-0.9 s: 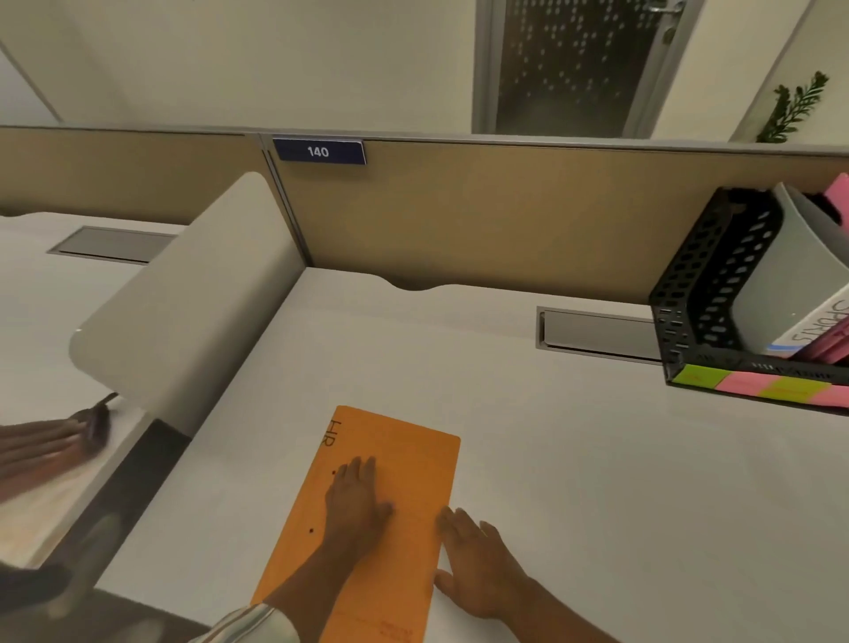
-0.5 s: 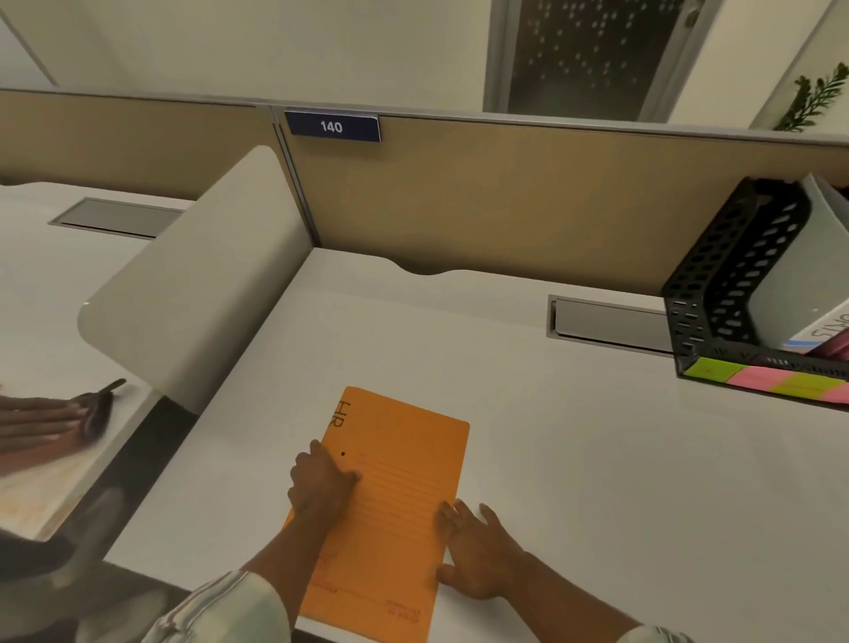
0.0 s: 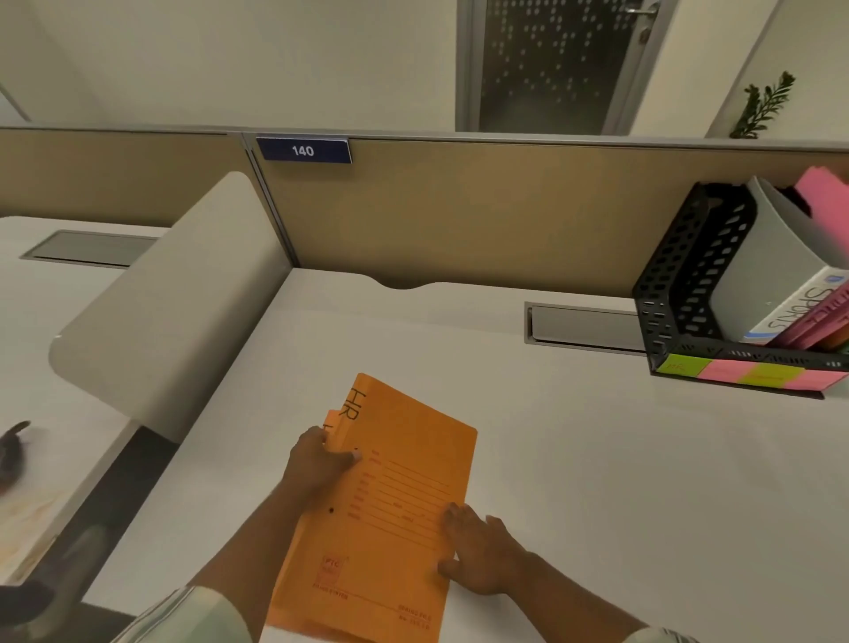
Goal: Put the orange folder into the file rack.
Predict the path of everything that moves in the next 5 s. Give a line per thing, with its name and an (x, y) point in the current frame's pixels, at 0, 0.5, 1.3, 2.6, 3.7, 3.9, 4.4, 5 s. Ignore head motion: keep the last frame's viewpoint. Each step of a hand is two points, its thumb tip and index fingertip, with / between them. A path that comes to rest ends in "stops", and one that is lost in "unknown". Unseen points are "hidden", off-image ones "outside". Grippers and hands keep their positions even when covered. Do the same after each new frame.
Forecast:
orange HR folder: (385, 514) (502, 440) (769, 257) (748, 237) (730, 255) stops
left hand: (360, 452)/(335, 445) (479, 395)/(478, 385) (819, 319)/(824, 315) (761, 301)/(768, 283) (647, 415)/(622, 375) (612, 443)/(588, 399) (469, 496)/(451, 454) (343, 511)/(300, 474)
right hand: (431, 558)/(435, 506) (499, 420)/(509, 396) (793, 258)/outside (799, 244)/(831, 199) (702, 408)/(723, 373) (657, 441)/(675, 401) (515, 542)/(527, 489) (405, 581)/(410, 518)

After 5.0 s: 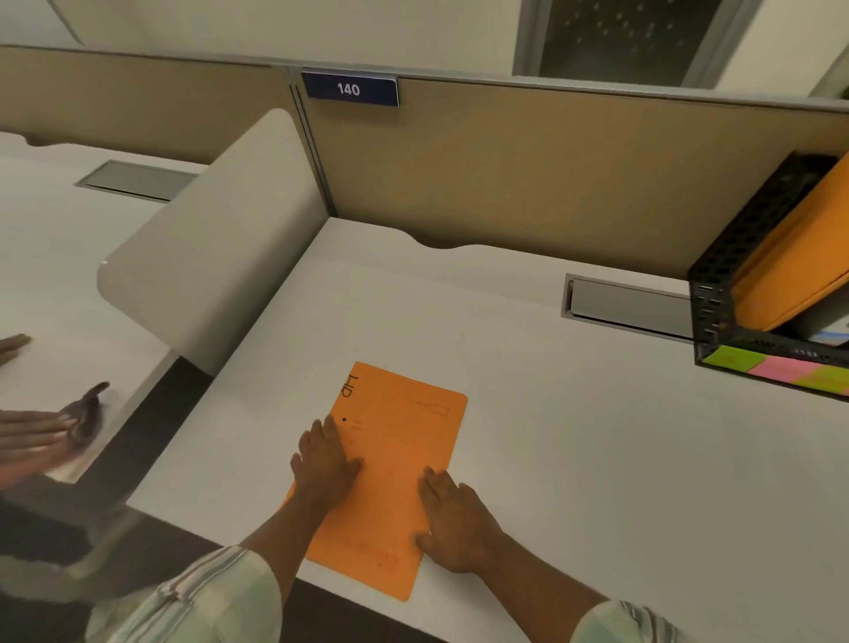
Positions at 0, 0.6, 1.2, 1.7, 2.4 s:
orange HR folder: (382, 475) (439, 464) (639, 410) outside outside
left hand: (362, 459)/(324, 419) (391, 428)/(392, 424) (579, 386)/(590, 374) (790, 354)/(791, 319) outside
right hand: (416, 532)/(426, 474) (464, 504)/(482, 461) (592, 394)/(599, 370) (829, 275)/outside outside

